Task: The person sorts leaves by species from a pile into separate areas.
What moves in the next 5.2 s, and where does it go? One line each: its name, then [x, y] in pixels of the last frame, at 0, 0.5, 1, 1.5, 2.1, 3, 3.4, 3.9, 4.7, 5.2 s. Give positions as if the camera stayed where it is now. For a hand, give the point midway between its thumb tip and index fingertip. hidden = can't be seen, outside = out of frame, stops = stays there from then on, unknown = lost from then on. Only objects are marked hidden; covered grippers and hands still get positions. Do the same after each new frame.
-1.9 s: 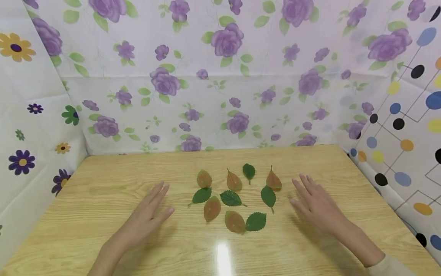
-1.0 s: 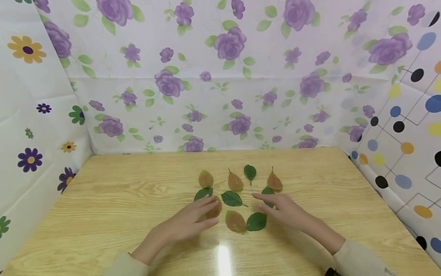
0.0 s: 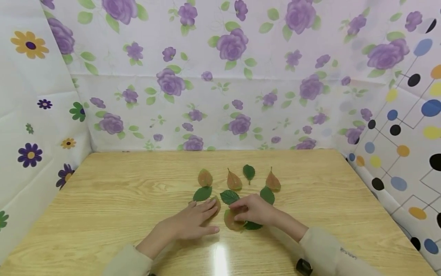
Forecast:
brown oval leaf: [233, 219] [233, 220] [234, 222] [245, 193] [275, 148] [301, 149] [294, 158] [292, 160] stops
reddish-brown oval leaf: [216, 207] [216, 207] [216, 207] [216, 207] [216, 207] [216, 207] [216, 207] [215, 210] [213, 219] [213, 216]
right hand: [229, 211] [228, 214] [229, 213] [241, 184] [274, 145] [301, 146] [295, 154] [292, 157] stops

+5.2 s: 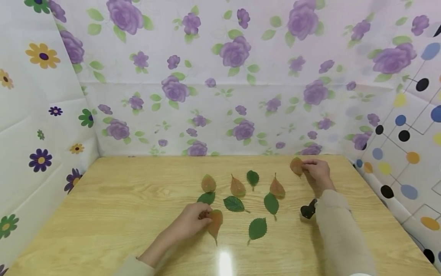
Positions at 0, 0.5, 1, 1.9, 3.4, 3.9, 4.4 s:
reddish-brown oval leaf: [215, 222] [228, 203] [255, 169] [270, 163] [277, 166] stops
left hand: [211, 217] [222, 199] [248, 166] [264, 160] [268, 162] [270, 162] [272, 161]

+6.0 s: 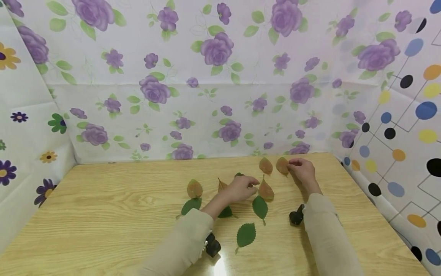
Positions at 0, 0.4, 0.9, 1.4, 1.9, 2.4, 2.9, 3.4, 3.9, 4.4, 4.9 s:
brown pointed leaf: [266, 192] [266, 192] [268, 192] [268, 192] [269, 193] [268, 187] [257, 168] [254, 165] stops
left hand: [255, 184] [260, 182] [261, 188] [261, 188] [262, 189] [260, 183] [249, 164] [246, 162] [244, 161] [244, 161] [240, 160]

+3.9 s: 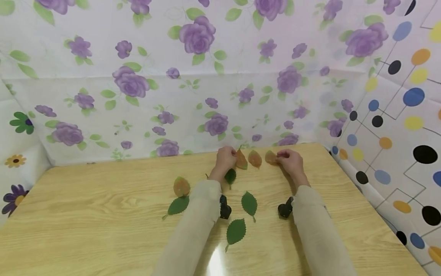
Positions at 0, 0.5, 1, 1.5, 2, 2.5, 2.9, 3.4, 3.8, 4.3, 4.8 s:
left hand: [232, 156] [233, 156] [228, 155] [206, 159] [184, 185] [182, 192] [182, 188] [182, 189] [179, 192] stops
right hand: [273, 156] [273, 156] [274, 156] [273, 156] [278, 153] [279, 146] [240, 158] [213, 177] [209, 183] [209, 184] [206, 173]

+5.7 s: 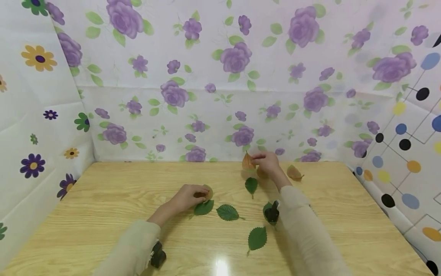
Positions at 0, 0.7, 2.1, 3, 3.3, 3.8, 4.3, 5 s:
brown leaf with green edge: [207, 192] [207, 191] [227, 169] [237, 168] stops
left hand: [205, 195] [204, 192] [221, 169] [231, 169] [231, 169] [230, 169] [222, 172] [205, 195]

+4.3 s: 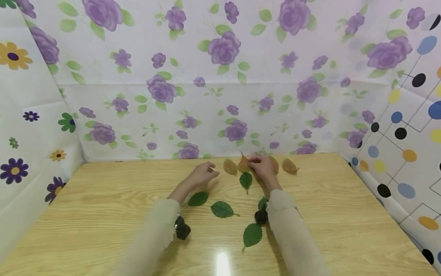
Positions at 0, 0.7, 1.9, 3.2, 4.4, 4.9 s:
dark green serrated leaf: [222, 209] [222, 209] [222, 209] [221, 212] [212, 182] [209, 172]
left hand: [215, 169] [198, 193] [196, 207] stops
right hand: [245, 161] [245, 162] [247, 159] [217, 205] [213, 181] [210, 169]

